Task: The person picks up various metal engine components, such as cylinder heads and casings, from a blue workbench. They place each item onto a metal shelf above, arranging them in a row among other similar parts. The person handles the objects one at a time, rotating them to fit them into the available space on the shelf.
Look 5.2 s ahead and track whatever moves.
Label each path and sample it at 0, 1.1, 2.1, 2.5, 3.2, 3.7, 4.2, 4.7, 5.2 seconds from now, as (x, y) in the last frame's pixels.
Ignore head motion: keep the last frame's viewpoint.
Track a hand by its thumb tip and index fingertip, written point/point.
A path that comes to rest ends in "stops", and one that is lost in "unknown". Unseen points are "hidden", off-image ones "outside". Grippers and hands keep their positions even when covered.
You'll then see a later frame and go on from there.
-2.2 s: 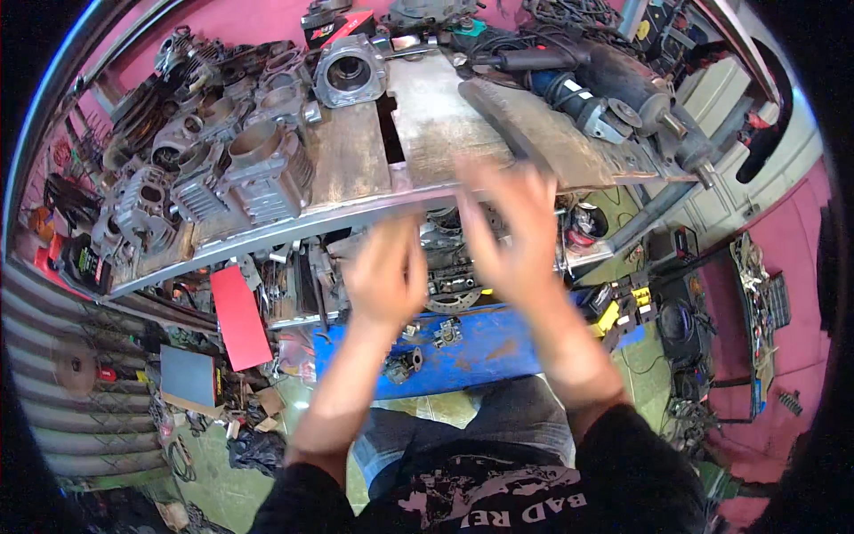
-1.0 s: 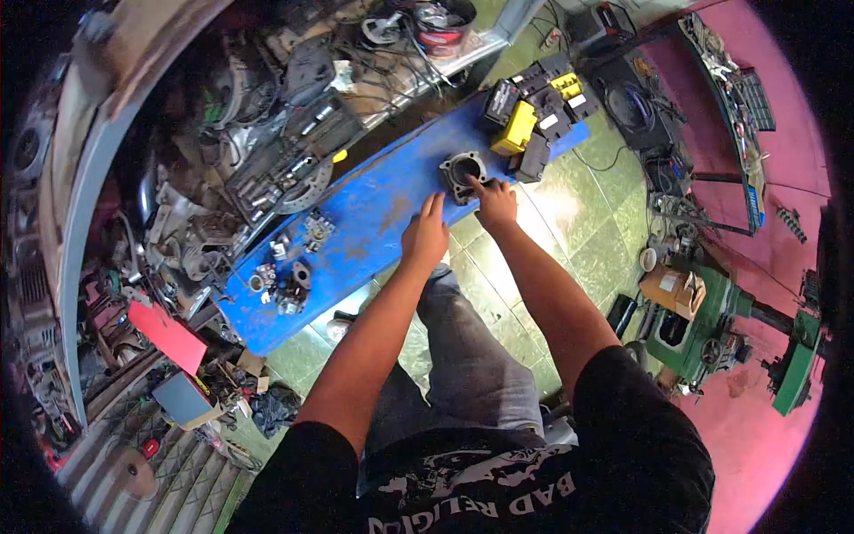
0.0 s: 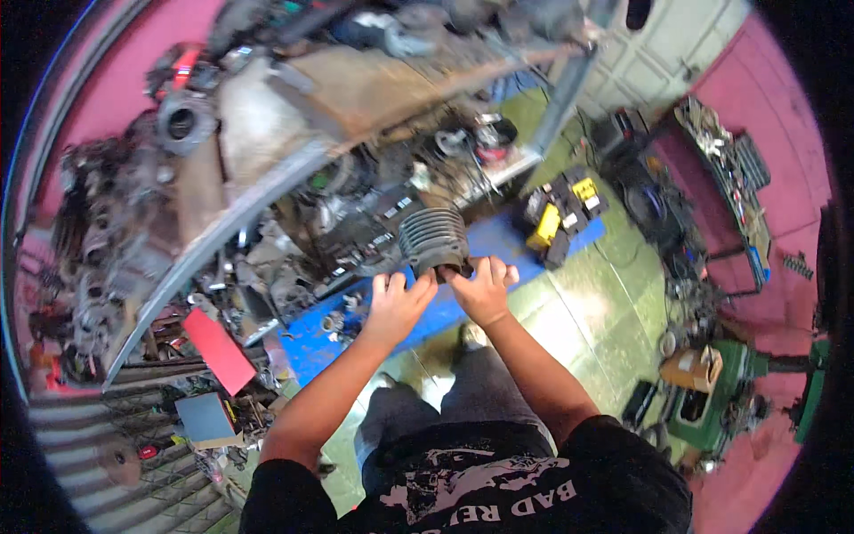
finned metal cylinder block: (434, 243) (225, 137) (235, 159) (233, 161) (235, 160) (237, 160) (243, 149) (235, 135) (244, 138)
dark-handled wire brush: (310, 107) (297, 99) (221, 108) (229, 127) (238, 127) (236, 119) (244, 97) (240, 89) (253, 101)
left hand: (417, 296)/(430, 275) (264, 137)/(227, 140) (240, 158)/(219, 135) (237, 161)/(217, 146) (237, 160)/(220, 143) (246, 150)/(218, 158) (242, 158)/(220, 157) (258, 158)/(255, 153) (231, 175)/(214, 168)
right hand: (454, 275)/(444, 272) (332, 141)/(328, 103) (256, 144)/(254, 107) (264, 167)/(255, 126) (276, 162)/(256, 125) (269, 172)/(263, 126) (265, 156)/(272, 110) (271, 143)/(268, 98) (276, 149)/(278, 102)

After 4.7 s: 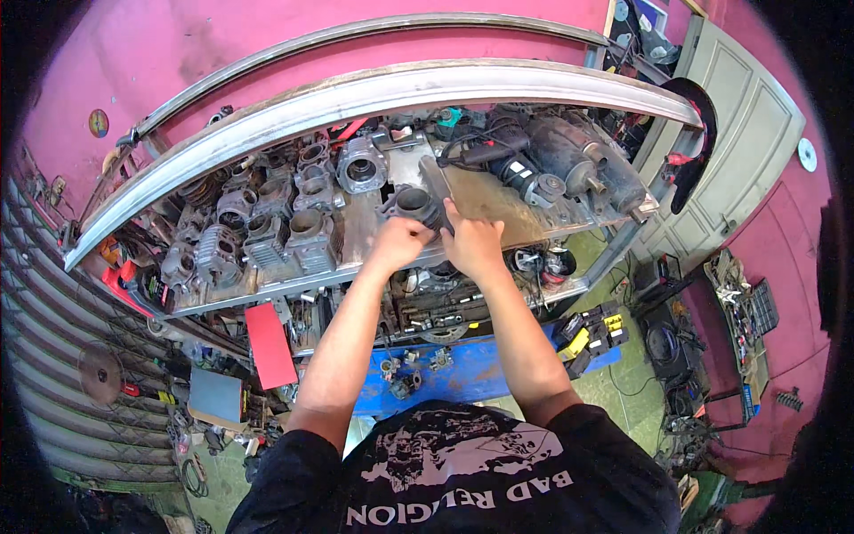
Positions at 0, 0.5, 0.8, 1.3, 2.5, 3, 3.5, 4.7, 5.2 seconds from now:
finned metal cylinder block: (412, 212) (410, 215) (410, 213) (395, 220) (401, 226) (380, 222) stops
dark-handled wire brush: (438, 191) (441, 202) (430, 190) (423, 211) (494, 266) (421, 212) (416, 214) (407, 223) (414, 223)
left hand: (425, 236)/(419, 230) (392, 234)/(379, 222) (395, 236)/(381, 228) (402, 240)/(388, 234) (406, 265)/(394, 225) (389, 249)/(353, 211) (383, 248)/(355, 214) stops
right hand: (446, 235)/(450, 204) (445, 239)/(453, 209) (441, 230)/(444, 201) (425, 247)/(431, 216) (507, 308)/(512, 274) (443, 258)/(443, 224) (436, 261)/(431, 228) (422, 268)/(420, 235) (432, 264)/(428, 229)

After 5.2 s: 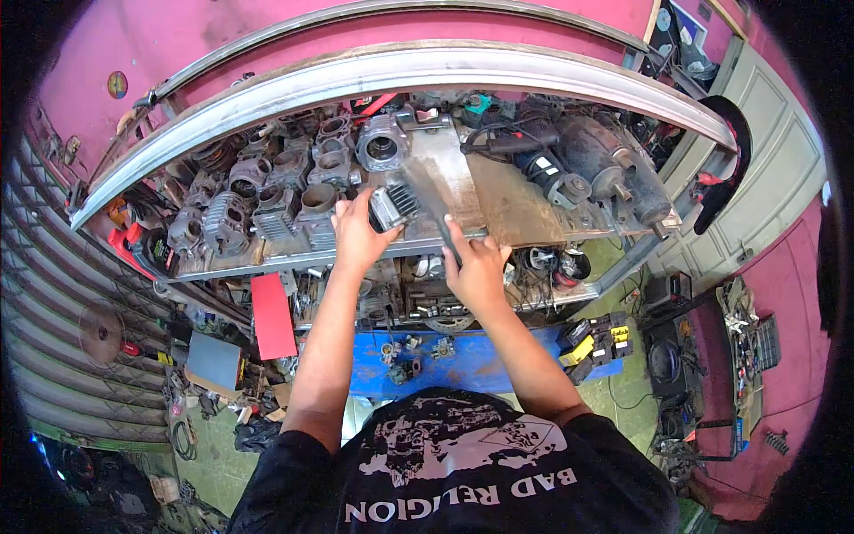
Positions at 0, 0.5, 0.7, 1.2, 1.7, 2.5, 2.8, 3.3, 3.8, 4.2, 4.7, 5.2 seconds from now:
finned metal cylinder block: (394, 206) (401, 205) (408, 201) (402, 192) (428, 198) (405, 206) (409, 203) (417, 204) (423, 201) (443, 181) (432, 204) (438, 204)
dark-handled wire brush: (434, 207) (444, 202) (453, 202) (505, 228) (473, 211) (432, 209) (439, 202) (465, 203) (479, 227) (507, 212) (460, 215) (439, 221)
left hand: (396, 229)/(370, 188) (397, 231)/(373, 190) (403, 229)/(379, 183) (416, 204)/(383, 171) (426, 225)/(408, 169) (416, 235)/(387, 182) (416, 234)/(387, 182) (419, 237)/(395, 182) (430, 227)/(407, 182) (438, 211)/(425, 157) (427, 237)/(406, 183) (426, 238)/(406, 184)
right hand: (447, 252)/(447, 216) (457, 249)/(460, 214) (463, 247)/(472, 215) (502, 265)/(515, 237) (483, 262)/(493, 229) (452, 267)/(449, 227) (455, 259)/(455, 221) (471, 255)/(477, 218) (486, 259)/(494, 234) (507, 264)/(520, 234) (467, 272)/(471, 236) (463, 273)/(463, 237)

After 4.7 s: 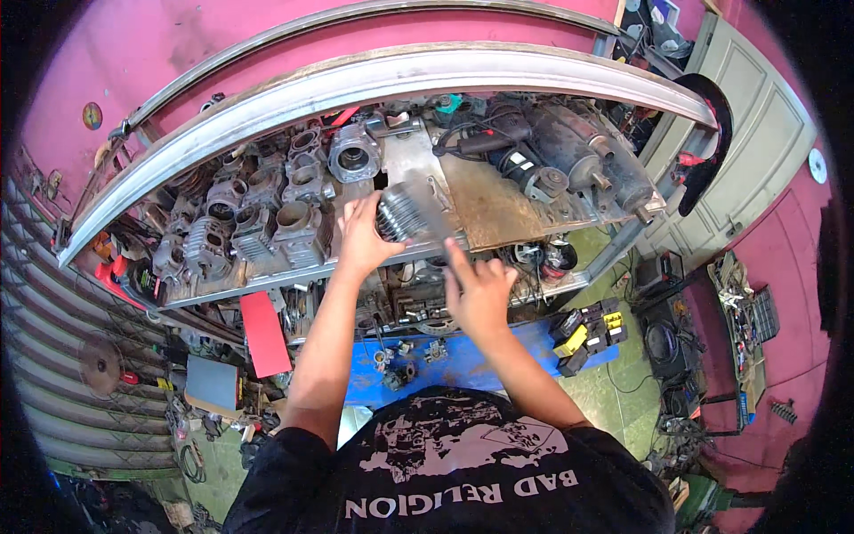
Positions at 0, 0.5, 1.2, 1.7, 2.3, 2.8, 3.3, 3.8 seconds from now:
finned metal cylinder block: (407, 211) (413, 210) (415, 216) (426, 203) (424, 201) (420, 199) stops
dark-handled wire brush: (434, 222) (413, 230) (477, 221) (463, 206) (456, 197) (454, 192) (455, 201) (450, 183)
left hand: (405, 245)/(380, 193) (405, 246)/(380, 193) (403, 245)/(390, 186) (423, 237)/(413, 177) (429, 216)/(411, 176) stops
right hand: (447, 278)/(446, 242) (443, 279)/(439, 243) (477, 271)/(487, 240) (474, 235)/(477, 214) (463, 223)/(465, 210) (461, 218)/(459, 208) (460, 223)/(463, 210) (456, 211)/(457, 199)

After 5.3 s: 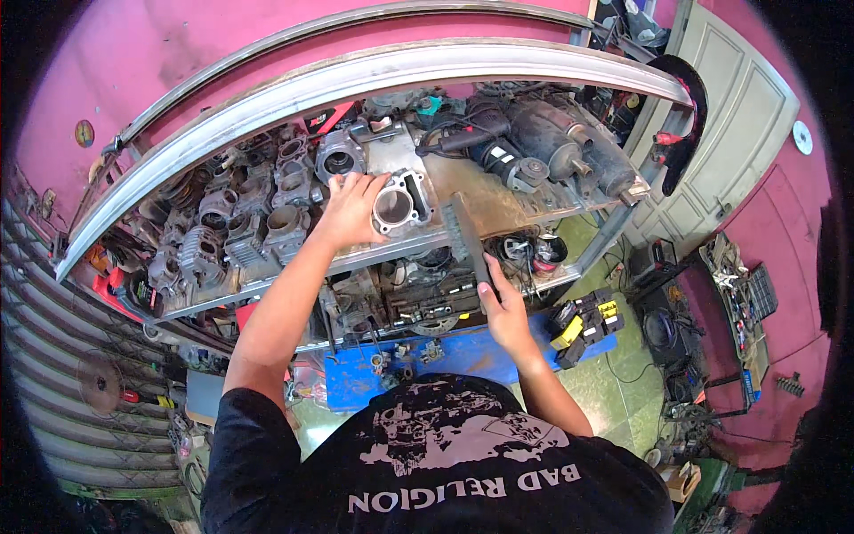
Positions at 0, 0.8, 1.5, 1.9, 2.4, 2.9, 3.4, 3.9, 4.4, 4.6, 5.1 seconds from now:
finned metal cylinder block: (399, 204) (400, 208) (402, 207) (400, 206) (400, 206) (398, 210) (392, 210) (379, 226) (352, 210) stops
dark-handled wire brush: (471, 243) (411, 221) (390, 245) (407, 233) (496, 197) hidden hidden hidden (476, 201) stops
left hand: (380, 241)/(387, 174) (397, 247)/(373, 187) (392, 244)/(374, 186) (397, 245)/(371, 187) (399, 244)/(372, 185) (398, 248)/(369, 190) (416, 181)/(390, 179) (376, 209)/(363, 188) (344, 244)/(337, 206) (342, 252)/(334, 216) (348, 248)/(337, 224)
right hand: (479, 283)/(484, 253) (434, 266)/(427, 233) (423, 284)/(420, 254) (435, 277)/(433, 247) (494, 228)/(493, 198) (429, 206)/(438, 187) (425, 223)/(427, 211) (412, 224)/(398, 200) (379, 220)/(366, 193) (376, 229)/(361, 204) (380, 232)/(362, 212)

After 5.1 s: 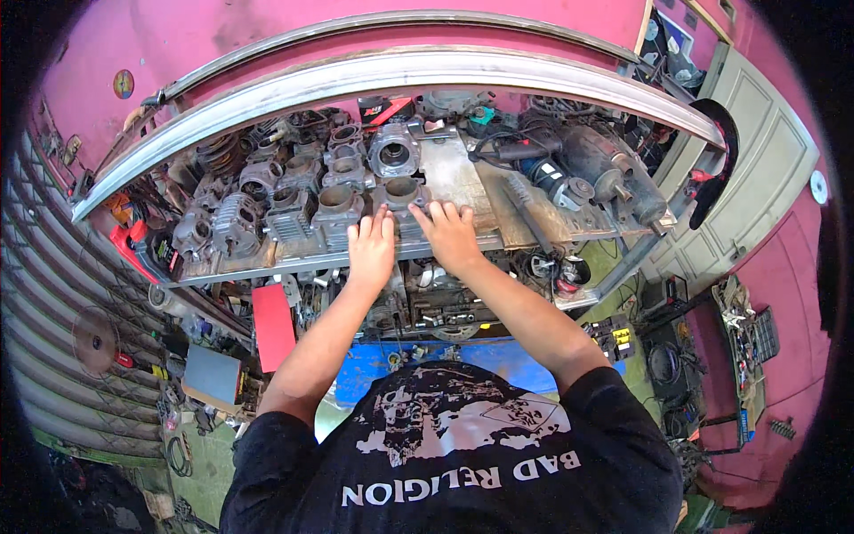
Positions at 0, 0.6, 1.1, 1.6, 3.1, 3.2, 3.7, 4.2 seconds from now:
finned metal cylinder block: (402, 207) (401, 187) stops
metal carburetor: hidden hidden hidden (409, 375) (405, 403) (409, 400) (446, 301) (471, 208)
left hand: (393, 239)/(387, 213) (388, 196)/(386, 187) (390, 200)/(388, 185) (395, 374)/(392, 360) (403, 399)/(401, 408) (401, 400)/(401, 405) (419, 309)/(425, 294) (466, 230)/(449, 213)
right hand: (430, 227)/(415, 205) (419, 196)/(409, 181) (424, 198)/(412, 178) (466, 351)/(455, 340) (409, 406)/(411, 394) (417, 403)/(419, 382) (467, 292)/(469, 279) (487, 193)/(488, 184)

